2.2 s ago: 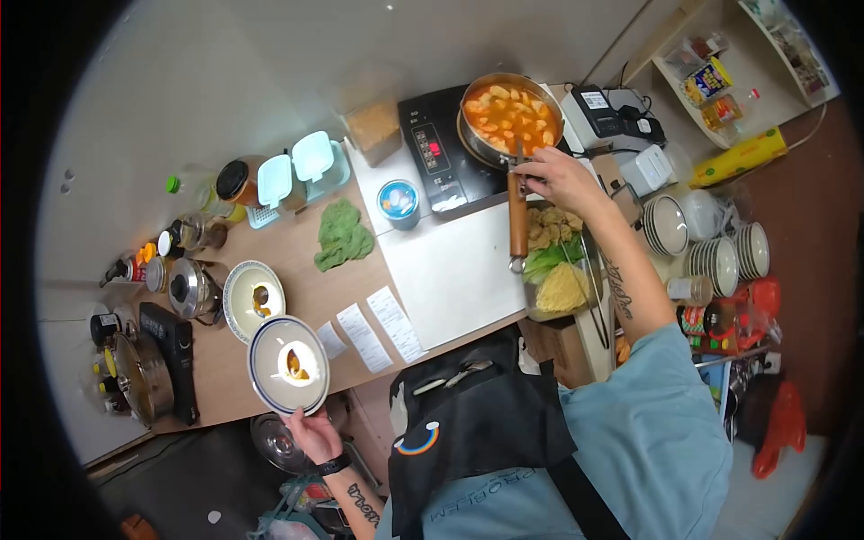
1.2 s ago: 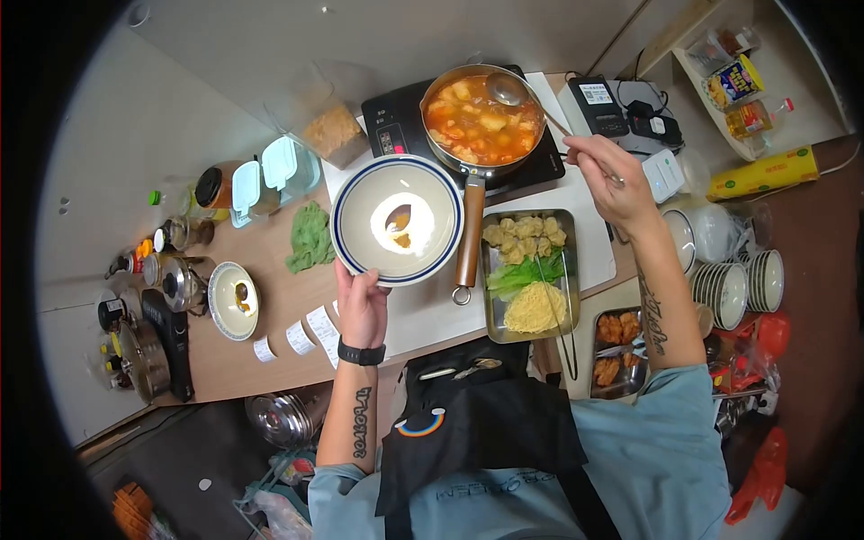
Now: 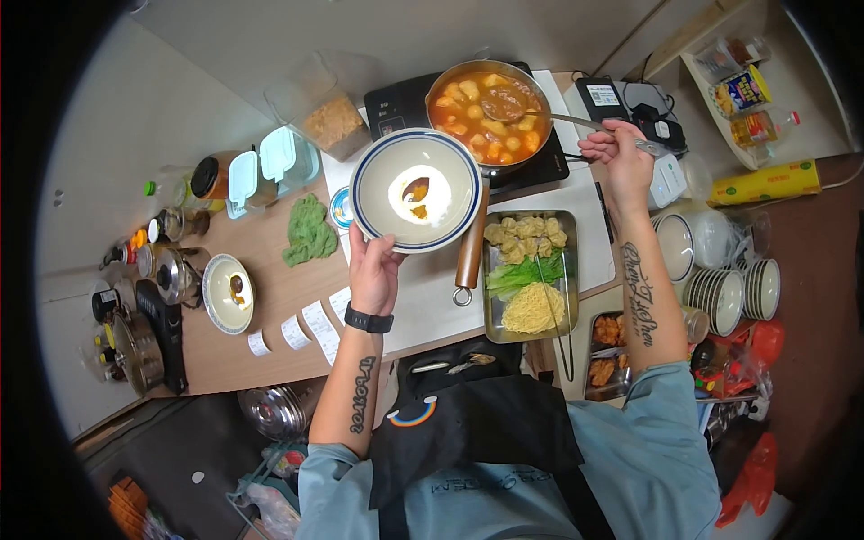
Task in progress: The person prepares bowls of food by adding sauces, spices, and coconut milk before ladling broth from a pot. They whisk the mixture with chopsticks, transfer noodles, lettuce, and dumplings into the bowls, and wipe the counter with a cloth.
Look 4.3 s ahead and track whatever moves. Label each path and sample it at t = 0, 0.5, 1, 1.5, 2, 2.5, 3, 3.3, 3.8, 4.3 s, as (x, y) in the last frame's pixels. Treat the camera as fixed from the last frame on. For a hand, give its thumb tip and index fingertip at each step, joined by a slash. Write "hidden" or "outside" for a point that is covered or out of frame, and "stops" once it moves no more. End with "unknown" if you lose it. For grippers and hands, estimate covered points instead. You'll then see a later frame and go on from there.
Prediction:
metal ladle: (556, 117) (546, 122) (518, 144) (486, 165) (547, 123) (555, 116) (545, 122) (518, 138) (513, 133) (559, 116)
right hand: (619, 128)/(603, 124) (622, 126)/(604, 124) (602, 138)/(581, 137) (561, 190)/(539, 184) (598, 149)/(581, 142) (609, 131)/(594, 126) (625, 126)/(607, 123) (609, 136)/(587, 135) (585, 180)/(564, 173) (607, 129)/(594, 126)

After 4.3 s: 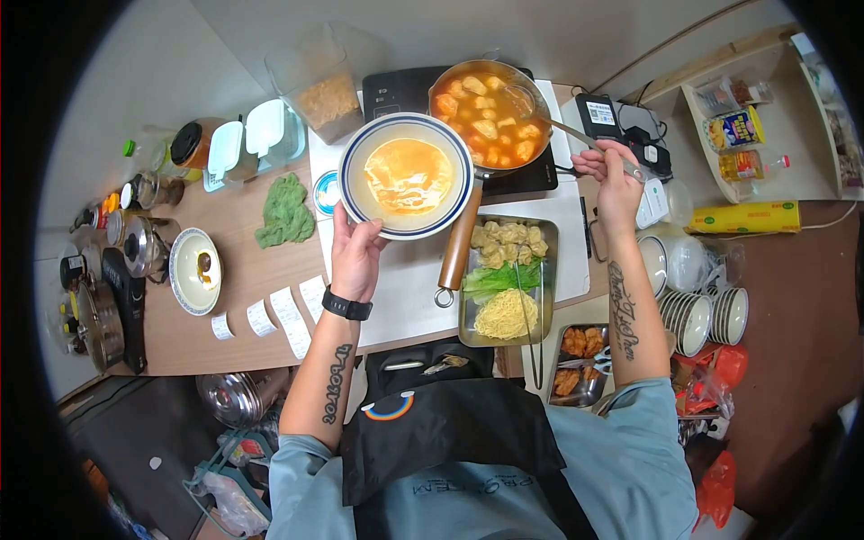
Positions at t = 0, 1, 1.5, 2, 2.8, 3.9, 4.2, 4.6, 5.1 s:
blue-striped ceramic bowl: (405, 175) (407, 174) (403, 174) (401, 176) (338, 226) (222, 332) (200, 352) (191, 353) (188, 343)
metal ladle: (563, 128) (510, 144) (552, 121) (557, 122) (546, 158) hidden hidden hidden hidden
long metal tongs: (532, 325) (532, 325) (532, 325) (532, 325) (532, 325) (410, 358) (291, 340) (220, 336) (174, 364)
left hand: (374, 221)/(359, 188) (375, 222)/(360, 189) (372, 221)/(357, 188) (369, 223)/(353, 189) (315, 281)/(296, 246) (222, 370)/(210, 348) (204, 386)/(194, 371) (200, 382)/(192, 374) (197, 370)/(191, 362)
right hand: (610, 148)/(597, 143) (603, 169)/(580, 161) (602, 161)/(586, 150) (600, 153)/(587, 144) (536, 313)/(556, 307) (435, 385)/(444, 357) (339, 377)/(334, 346) (267, 364)/(259, 343) (192, 351)/(192, 345)

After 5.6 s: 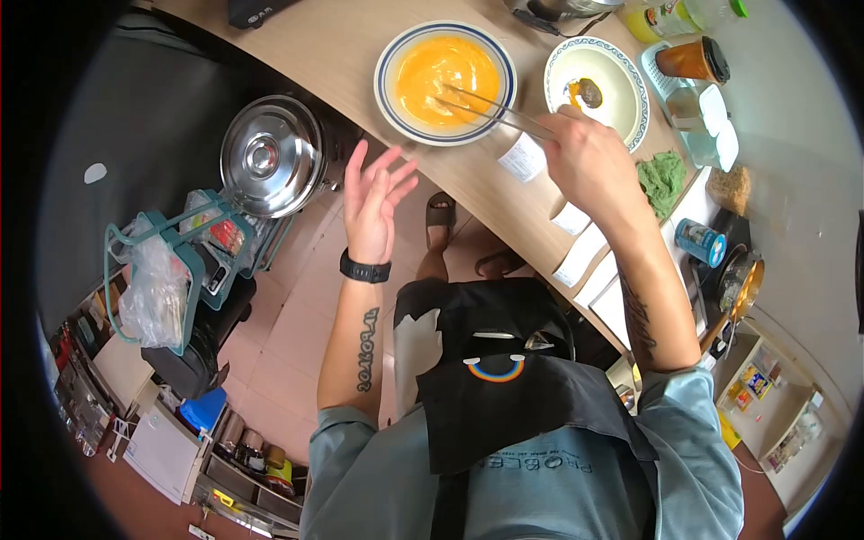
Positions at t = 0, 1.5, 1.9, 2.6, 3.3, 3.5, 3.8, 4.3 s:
long metal tongs: (497, 112) (496, 105) (494, 93) (501, 89) (488, 86) (487, 82) (504, 93) (517, 106)
left hand: (377, 169)/(367, 143) (394, 292)/(393, 284) (412, 300)/(408, 288) stops
right hand: (560, 132)/(553, 128) (565, 117)/(562, 114) (557, 111)/(558, 113) (566, 115)/(563, 115) (567, 128)/(562, 128) (564, 131)/(561, 132) (563, 128)/(559, 125) (572, 134)/(563, 130)

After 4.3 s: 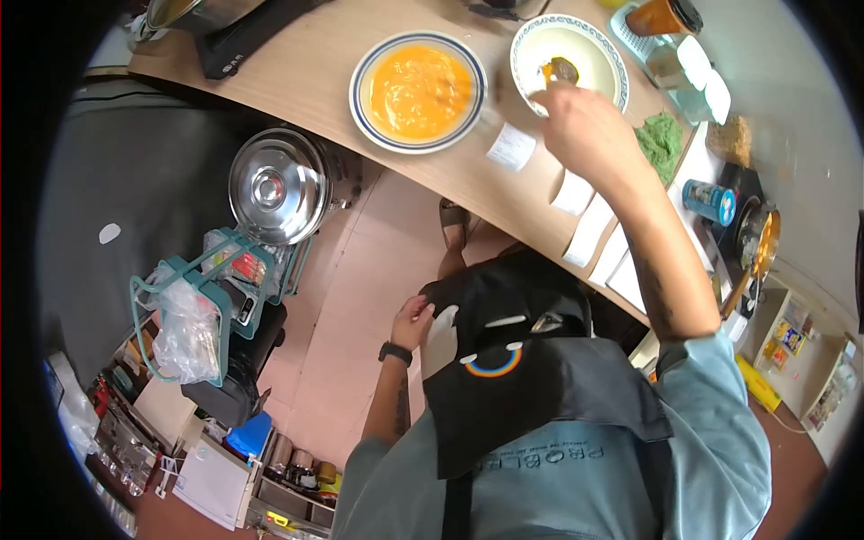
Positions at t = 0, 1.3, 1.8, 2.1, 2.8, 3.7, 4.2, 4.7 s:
long metal tongs: (489, 97) (470, 92) (470, 87) (489, 101) (491, 110) (474, 106) (582, 113) (681, 342)
left hand: (432, 307)/(425, 297) (433, 304)/(427, 294) (431, 303)/(424, 293) (433, 301)/(426, 292) (429, 302)/(424, 294) (429, 295)/(424, 288) (477, 253)/(471, 233) (531, 127)/(504, 102)
right hand: (544, 116)/(536, 112) (543, 117)/(537, 116) (542, 114)/(538, 115) (541, 113)/(534, 111) (547, 124)/(536, 120) (532, 140)/(523, 121) (611, 184)/(614, 160) (666, 363)/(673, 360)

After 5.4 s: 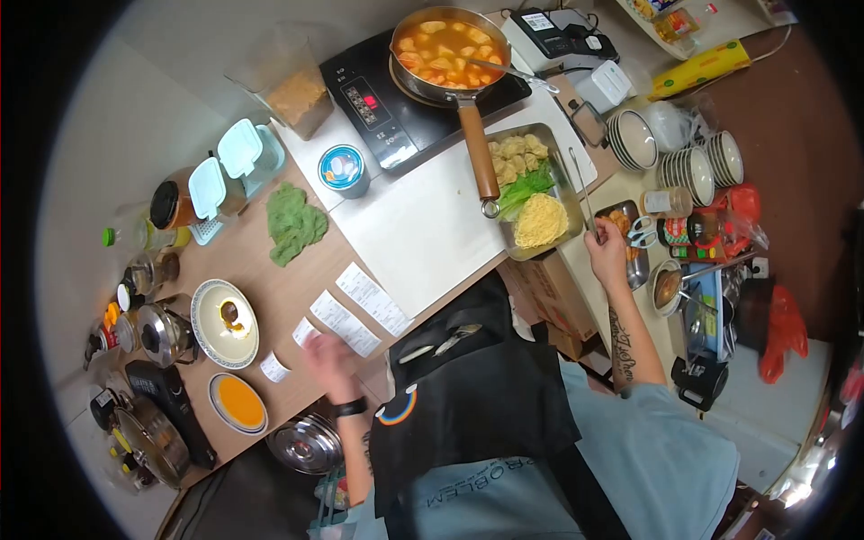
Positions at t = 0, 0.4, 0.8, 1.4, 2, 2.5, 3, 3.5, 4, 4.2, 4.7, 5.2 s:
long metal tongs: (583, 193) (576, 192) (534, 224) (360, 446) (256, 454) (212, 415) (228, 395) (232, 392) (220, 379) (218, 381) (241, 399) (231, 390)
rectangular steel tray: (531, 192) (529, 189) (504, 234) (350, 455) (264, 468) (256, 474) (263, 475) (264, 468) stops
bunch of lettuce leaves: (525, 189) (525, 189) (525, 189) (525, 189) (306, 396) (251, 342) (269, 337) (272, 345) (265, 343) (263, 345) (261, 352) (260, 359)
left hand: (329, 343)/(320, 330) (512, 254)/(488, 228) (479, 300)/(466, 277) (386, 493)/(357, 481) (312, 506)/(292, 497) (300, 510)/(284, 502) (306, 513)/(290, 502) (307, 509)/(291, 497) unknown
right hand: (588, 235)/(596, 224) (608, 209)/(605, 195) (590, 217)/(580, 207) (397, 431)/(382, 428) (247, 432)/(244, 433) (220, 412)/(219, 408) (231, 384)/(229, 381) (234, 383)/(232, 378) (220, 365)/(221, 362) (217, 363)/(216, 360) (240, 384)/(239, 380) (233, 379)/(230, 374)

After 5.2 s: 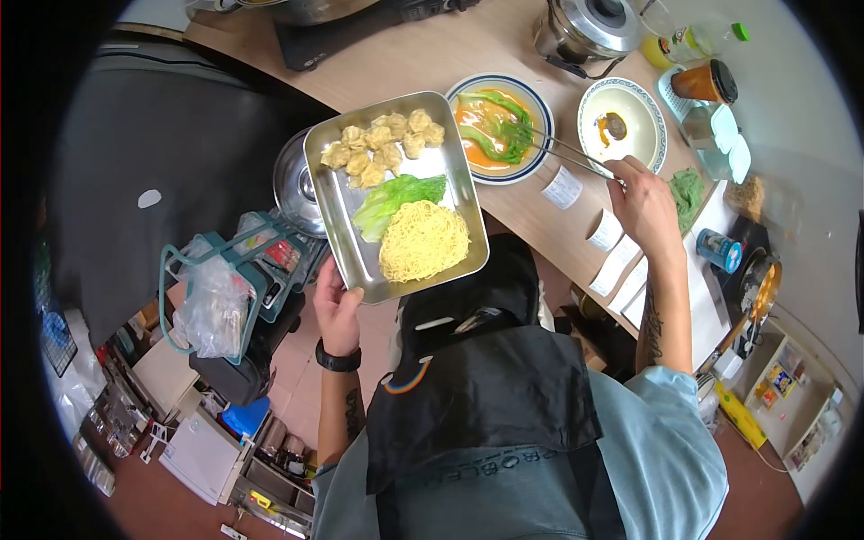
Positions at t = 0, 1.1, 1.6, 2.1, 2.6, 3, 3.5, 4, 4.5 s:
long metal tongs: (563, 151) (472, 175) (524, 174) (506, 175) (536, 166) (521, 184) (543, 167) (560, 172) (550, 166)
rectangular steel tray: (396, 197) (448, 209) (444, 197) (453, 190) (449, 196) (450, 198) (449, 198) (433, 203) (436, 208)
bunch of lettuce leaves: (504, 131) (530, 133) stops
pile of dumplings: (381, 144) (448, 151) (466, 150) (476, 139) (494, 139) (491, 141) (512, 131) stops
left hand: (355, 291)/(339, 249) (370, 283)/(361, 231) (356, 261)/(352, 212) (368, 244)/(365, 201) (363, 247)/(360, 207) (364, 245)/(360, 208) (363, 241)/(359, 204) (342, 258)/(338, 218) (347, 264)/(342, 222)
right hand: (618, 183)/(613, 170) (540, 217)/(533, 193) (572, 201)/(564, 179) (561, 220)/(551, 196) (588, 211)/(580, 189) (578, 222)/(568, 201) (597, 211)/(589, 187) (606, 210)/(600, 193) (602, 204)/(594, 181)

